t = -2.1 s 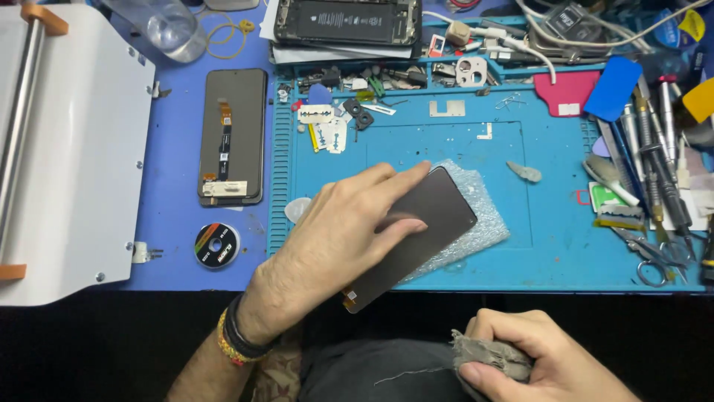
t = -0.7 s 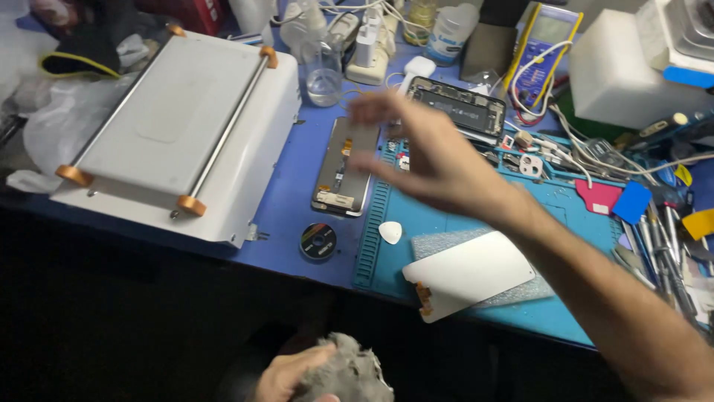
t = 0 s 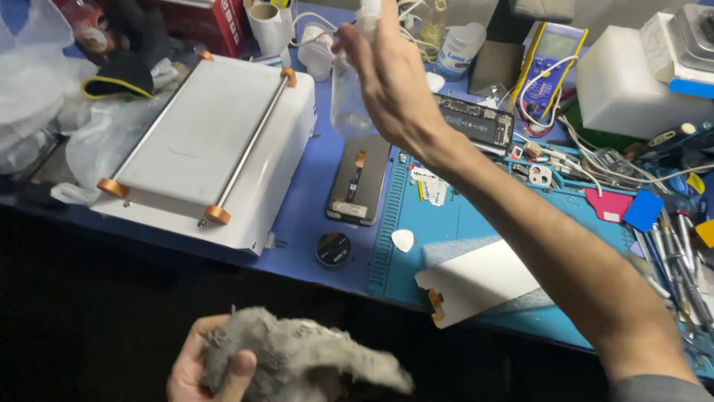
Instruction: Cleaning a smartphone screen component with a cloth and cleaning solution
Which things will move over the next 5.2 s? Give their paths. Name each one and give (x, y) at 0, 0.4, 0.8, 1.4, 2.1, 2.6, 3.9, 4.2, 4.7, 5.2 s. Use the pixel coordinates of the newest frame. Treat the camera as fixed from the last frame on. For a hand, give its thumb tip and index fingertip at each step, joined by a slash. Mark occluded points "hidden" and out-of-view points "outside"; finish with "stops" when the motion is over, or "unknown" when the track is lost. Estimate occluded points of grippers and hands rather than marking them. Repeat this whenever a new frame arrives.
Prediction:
frayed gray cloth: (290, 355) (255, 352) (245, 394) (261, 340) (321, 333) (429, 399) (552, 390) (601, 391) (666, 370) (628, 359)
clear spray bottle: (357, 84) outside outside (385, 133) (321, 75) stops
left hand: (253, 350)/(248, 339) (214, 341)/(236, 351) (196, 381)/outside (233, 315)/(224, 365) (309, 338)/(315, 339) (424, 385)/(427, 382) (525, 386)/(515, 397) (543, 383)/(536, 379) (515, 300)/(489, 235) (509, 311)/(491, 248)
right hand: (346, 37)/(351, 15) outside/(293, 364) outside (384, 88)/(381, 82) (327, 62)/(342, 1) (473, 394)/outside (527, 352)/(550, 376) (608, 371)/(595, 364) (620, 327)/(607, 322) (587, 337)/(594, 311)

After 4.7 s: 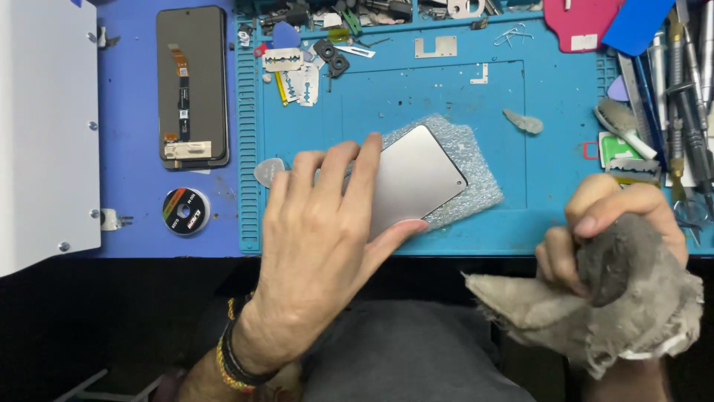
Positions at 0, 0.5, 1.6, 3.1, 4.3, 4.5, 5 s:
phone screen panel with silver back and short orange connector: (390, 195) (396, 198) (370, 228) (373, 239) (400, 249) (397, 251) (374, 265)
frayed gray cloth: (619, 296) (571, 280) (481, 278) (481, 295) (486, 236) (480, 233) (468, 281)
left hand: (425, 225)/(371, 145) (428, 232)/(384, 159) (377, 189)/(352, 163) (388, 215)/(352, 178) (430, 221)/(409, 177) (426, 222)/(406, 174) (388, 191)/(379, 168)
right hand: (565, 241)/(550, 232) (519, 259)/(537, 214) (440, 235)/(444, 222) (449, 244)/(457, 230) (461, 199)/(479, 174) (457, 192)/(477, 169) (439, 239)/(444, 219)

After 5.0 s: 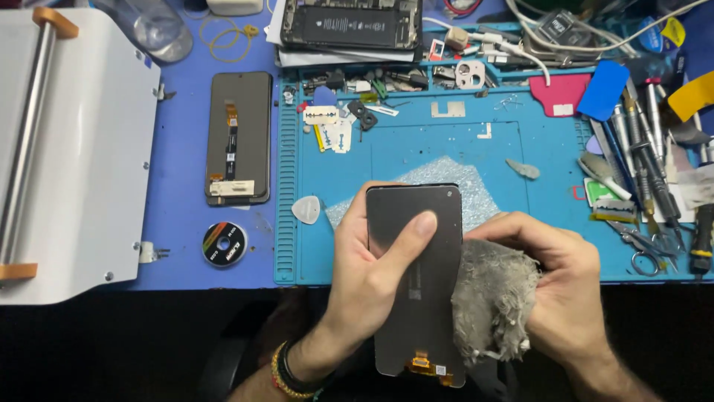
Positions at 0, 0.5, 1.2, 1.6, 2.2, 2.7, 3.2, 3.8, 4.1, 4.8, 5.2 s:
phone screen panel with silver back and short orange connector: (416, 284) (437, 308) (424, 287) (427, 284) (428, 286) (432, 293) (432, 298) (415, 291) (400, 289) (413, 298) (416, 311)
frayed gray cloth: (493, 299) (517, 272) (496, 272) (492, 278) (491, 276) (503, 272) (501, 273) (519, 282) (527, 265) (536, 270) (546, 278)
left hand: (430, 218)/(417, 201) (453, 253)/(428, 240) (450, 245)/(429, 236) (450, 240)/(427, 231) (450, 235)/(428, 225) (452, 246)/(427, 235) (455, 255)/(429, 244) (444, 259)/(436, 238) (434, 246)/(425, 224) (450, 258)/(457, 233) (469, 271)/(439, 272)
right hand: (464, 264)/(467, 245) (479, 237)/(494, 225) (466, 243)/(481, 222) (466, 243)/(478, 220) (464, 244)/(479, 220) (473, 232)/(479, 225) (473, 230)/(482, 222) (479, 261)/(484, 260) (495, 234)/(492, 218) (497, 243)/(489, 235) (506, 260)/(502, 260)

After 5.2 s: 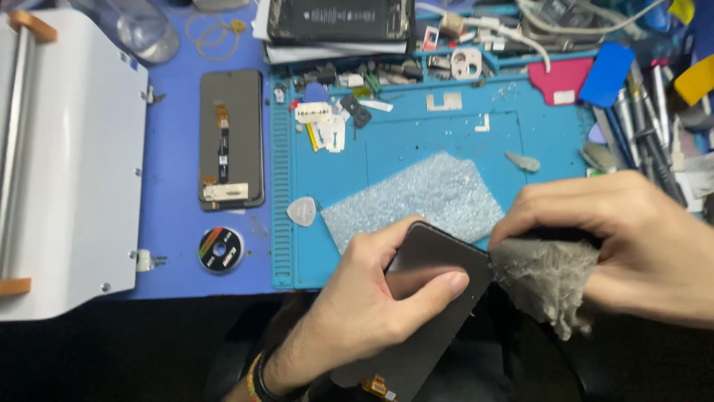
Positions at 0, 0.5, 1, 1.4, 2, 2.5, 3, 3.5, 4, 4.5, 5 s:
phone screen panel with silver back and short orange connector: (413, 316) (423, 296) (417, 293) (424, 293) (415, 293) (418, 295) (422, 300) (418, 297) (420, 298) stops
frayed gray cloth: (543, 279) (518, 288) (508, 281) (498, 270) (502, 278) (508, 278) (504, 278) (497, 272) (499, 273) (497, 277) (496, 269)
left hand: (465, 273)/(435, 276) (469, 282)/(442, 275) (467, 276)/(442, 269) (472, 277)/(442, 272) (458, 271)/(424, 270) (463, 274)/(428, 272) (468, 279)/(433, 273) (462, 273)/(443, 265) (464, 274)/(445, 265) (468, 278)/(447, 267) (467, 275)/(440, 268)
right hand: (502, 261)/(499, 260) (495, 265)/(489, 265) (489, 250)/(482, 257) (476, 243)/(467, 243) (478, 251)/(474, 252) (482, 252)/(478, 256) (480, 250)/(471, 250) (474, 250)/(467, 248) stops

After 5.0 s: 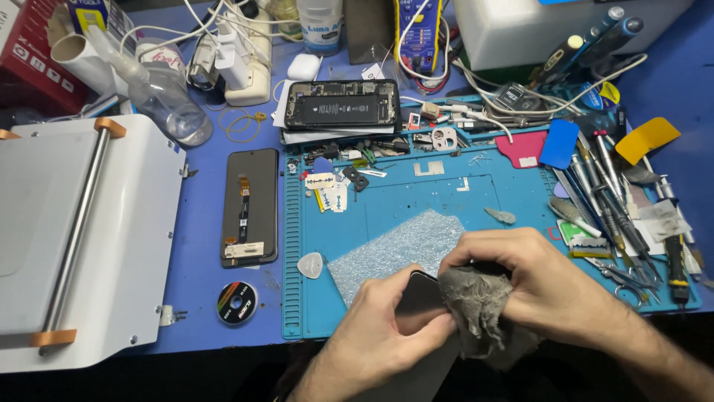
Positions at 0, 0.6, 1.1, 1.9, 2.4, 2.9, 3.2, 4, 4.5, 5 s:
phone screen panel with silver back and short orange connector: (416, 337) (408, 337) (397, 334) (415, 339) (419, 343) (415, 337) (410, 333) (414, 339) stops
left hand: (453, 315)/(429, 310) (448, 318)/(419, 316) (432, 298)/(414, 296) (454, 319)/(424, 312) (451, 323)/(429, 316) (449, 315)/(423, 308) (448, 306)/(421, 302) (443, 316)/(412, 313) stops
right hand: (455, 293)/(450, 289) (463, 301)/(462, 301) (462, 288)/(458, 290) (453, 292)/(450, 288) (457, 293)/(451, 289) (454, 287)/(449, 284) (449, 281)/(445, 274) (448, 279)/(439, 276) stops

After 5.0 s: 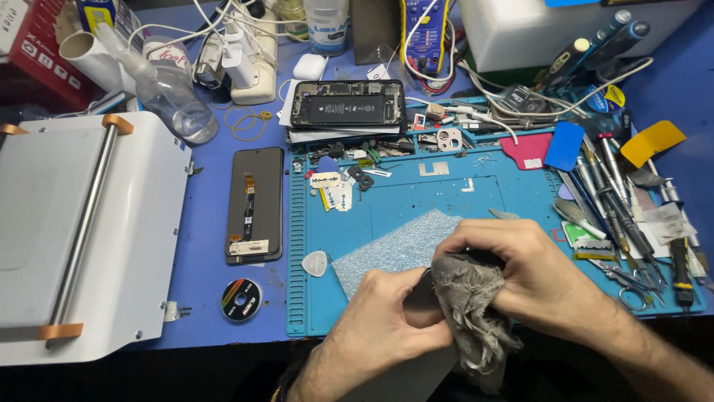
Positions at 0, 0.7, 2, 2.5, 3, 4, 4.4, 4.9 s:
phone screen panel with silver back and short orange connector: (421, 337) (425, 339) (421, 340) (421, 337) (414, 347) (413, 345) (403, 350) (404, 346)
frayed gray cloth: (470, 309) (467, 310) (474, 314) (476, 313) (483, 312) (498, 305) (531, 330) (537, 318)
left hand: (451, 317)/(418, 311) (462, 325)/(428, 312) (461, 321)/(426, 311) (462, 318)/(432, 307) (457, 311)/(423, 306) (456, 312)/(423, 308) (445, 314)/(441, 303) (440, 305)/(430, 310)
right hand: (454, 274)/(442, 272) (452, 273)/(441, 273) (456, 277)/(447, 273) (453, 275)/(446, 272) (464, 290)/(458, 275) (468, 295)/(470, 286) (498, 322)/(493, 319) (501, 301)/(496, 307)

